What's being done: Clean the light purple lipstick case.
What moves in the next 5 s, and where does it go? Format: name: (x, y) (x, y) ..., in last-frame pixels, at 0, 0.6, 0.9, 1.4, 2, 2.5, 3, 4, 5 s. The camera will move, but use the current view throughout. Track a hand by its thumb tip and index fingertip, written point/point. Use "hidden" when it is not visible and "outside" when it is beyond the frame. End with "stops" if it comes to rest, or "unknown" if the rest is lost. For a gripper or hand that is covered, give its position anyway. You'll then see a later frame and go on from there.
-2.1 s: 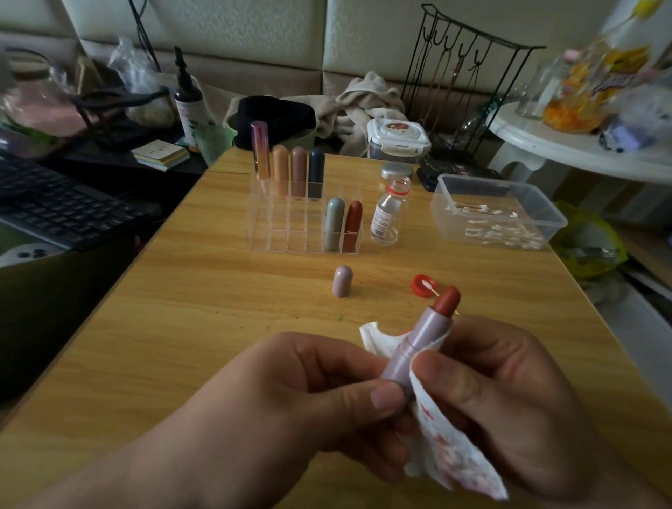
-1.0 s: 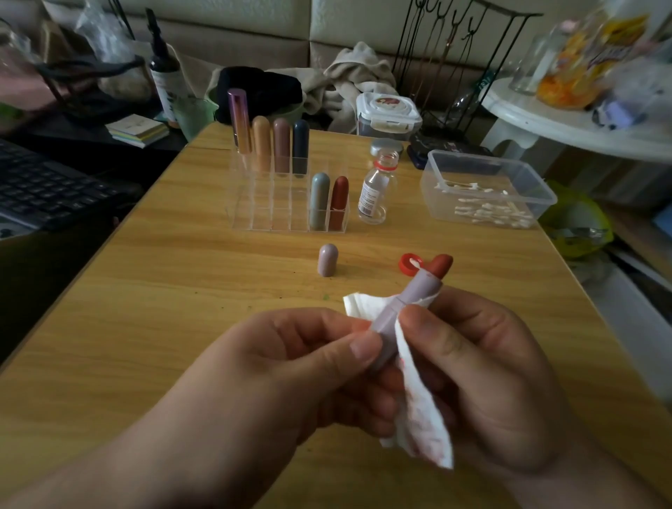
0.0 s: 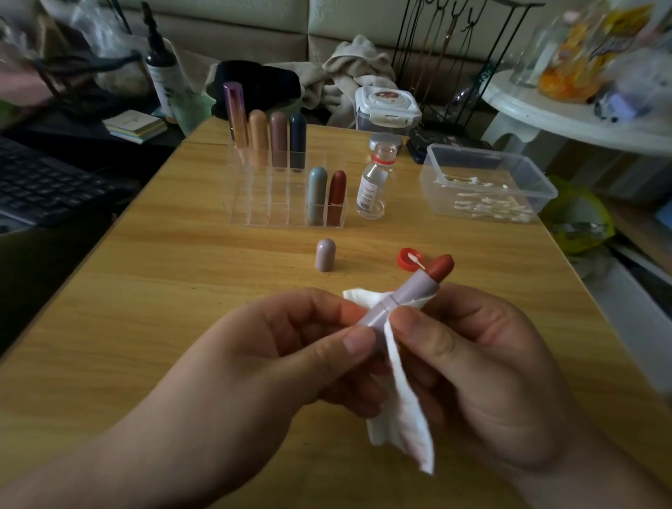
light purple lipstick tube: (400, 300) (405, 333) (409, 334) (412, 327) (406, 341) (409, 340) (423, 339) (402, 344) (404, 345)
stained white tissue: (401, 399) (400, 396) (410, 399) (408, 395) (407, 396) (409, 401) (418, 392) (398, 392) (400, 395)
left hand: (383, 349)/(381, 341) (386, 396)/(372, 346) (399, 373)/(389, 357) (392, 391)/(366, 347) (418, 380)/(368, 350) (393, 383)/(378, 336) (378, 353)/(386, 336) (364, 366)/(372, 318) (359, 352)/(366, 305)
right hand: (395, 326)/(393, 340) (418, 365)/(402, 334) (417, 364)/(406, 339) (428, 354)/(412, 329) (423, 364)/(416, 341) (422, 362)/(416, 335) (434, 363)/(436, 335) (431, 384)/(439, 354) (434, 379)/(440, 351)

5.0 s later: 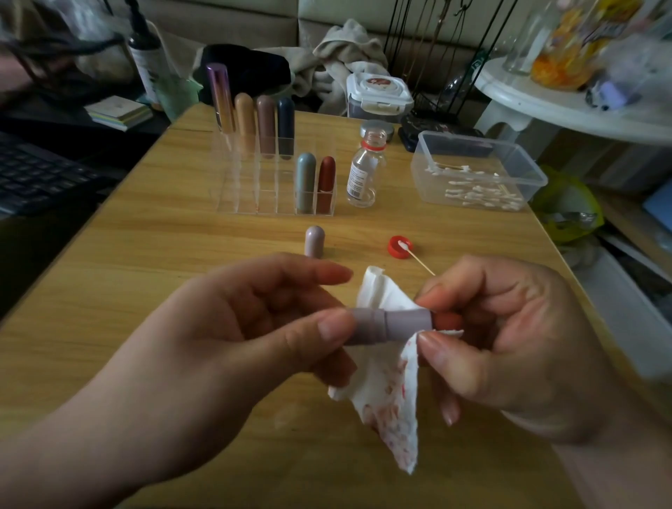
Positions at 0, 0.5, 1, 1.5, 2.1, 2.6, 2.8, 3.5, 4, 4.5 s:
light purple lipstick tube: (386, 325) (379, 338) (359, 318) (292, 229) (281, 241) (276, 238) stops
light purple lipstick cap: (314, 242) (314, 242) (314, 242) (314, 242) (314, 242) (314, 242) (310, 234) hidden hidden (351, 316)
stained white tissue: (384, 378) (384, 388) (367, 382) (384, 349) (381, 347) (331, 285) (327, 284) (353, 336) (393, 369) (406, 398)
left hand: (342, 334)/(350, 288) (375, 367)/(383, 332) (383, 369)/(361, 326) (309, 269)/(310, 263) (302, 263)/(287, 240) (289, 265)/(272, 222) (290, 276)/(254, 205) (340, 329)/(335, 298) (366, 340)/(356, 295) (378, 354)/(395, 287)
right hand: (418, 361)/(424, 333) (409, 370)/(416, 342) (361, 384)/(336, 321) (382, 328)/(384, 324) (382, 303)/(388, 317) (306, 252)/(313, 259) (305, 257)/(305, 256) (345, 314)/(342, 316) (365, 332)/(366, 323) (363, 351)/(359, 346)

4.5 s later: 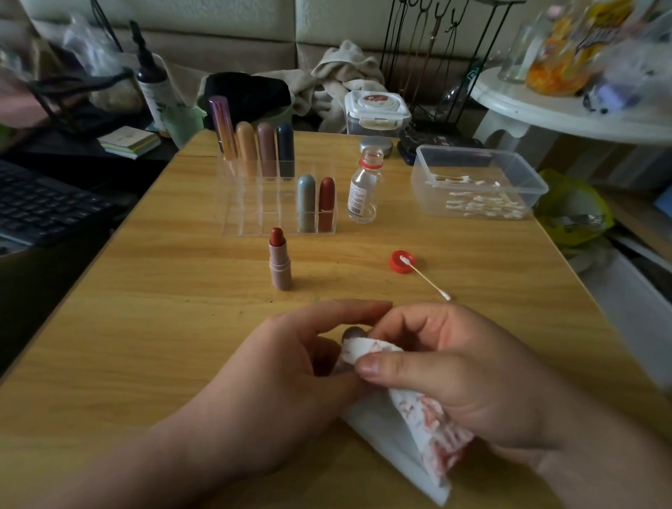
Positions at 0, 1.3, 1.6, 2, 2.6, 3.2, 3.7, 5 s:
light purple lipstick cap: (354, 336) (330, 318) (341, 326) (341, 326) (349, 333) (320, 330) (362, 339) (336, 352)
stained white tissue: (410, 420) (401, 368) (409, 370) (401, 375) (381, 368) (370, 396) (394, 361) (367, 401)
left hand: (381, 374)/(395, 306) (356, 332)/(354, 310) (372, 346)/(366, 310) (363, 353)/(354, 321) (356, 309)/(367, 330) (363, 339)/(337, 324) (364, 334)/(360, 318) (351, 292)/(335, 390)
right hand: (365, 373)/(361, 367) (393, 345)/(403, 330) (397, 341)/(397, 334) (377, 341)/(396, 328) (386, 348)/(382, 332) (355, 370)/(355, 328) (361, 354)/(402, 332) (356, 366)/(377, 359)

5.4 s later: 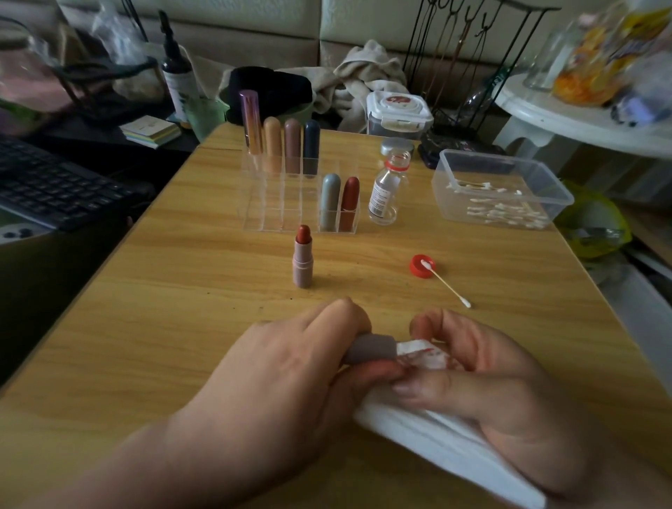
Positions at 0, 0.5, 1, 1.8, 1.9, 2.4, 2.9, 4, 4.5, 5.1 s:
light purple lipstick cap: (369, 349) (385, 335) (369, 339) (362, 359) (369, 353) (365, 356) (354, 339) (353, 350) (358, 310) (374, 300)
stained white tissue: (436, 430) (432, 399) (441, 410) (408, 401) (409, 411) (431, 421) (412, 422) (417, 362) (422, 349) (422, 349)
cotton swab: (446, 284) (446, 284) (446, 284) (446, 284) (446, 284) (446, 284) (446, 284) (446, 284) (446, 284) (460, 258)
left hand: (395, 360)/(364, 350) (416, 349)/(366, 384) (383, 352)/(365, 348) (390, 320)/(388, 407) (389, 323)/(394, 386) (404, 373)/(377, 354) (396, 336)/(381, 373) (389, 360)/(386, 354) (404, 308)/(386, 298) (404, 330)/(402, 283)
right hand: (410, 421)/(416, 347) (405, 355)/(442, 341) (406, 372)/(419, 337) (382, 383)/(405, 378) (394, 361)/(418, 364) (397, 365)/(433, 363) (386, 361)/(423, 373) (430, 317)/(440, 289) (464, 282)/(469, 261) (458, 257)/(459, 259)

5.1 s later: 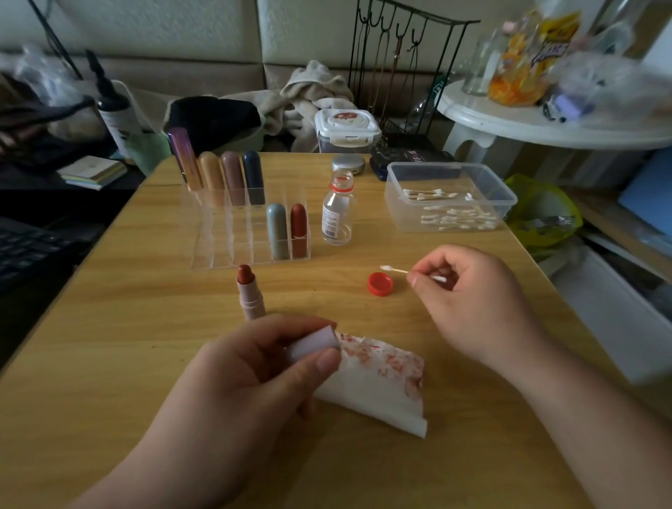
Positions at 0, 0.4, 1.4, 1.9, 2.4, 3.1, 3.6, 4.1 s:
light purple lipstick cap: (313, 343) (307, 344) (325, 332) (328, 337) (323, 346) hidden hidden hidden
left hand: (344, 374)/(343, 320) (339, 371)/(326, 349) (321, 344)/(334, 342) (335, 348)/(341, 341) (331, 397)/(336, 345) unknown

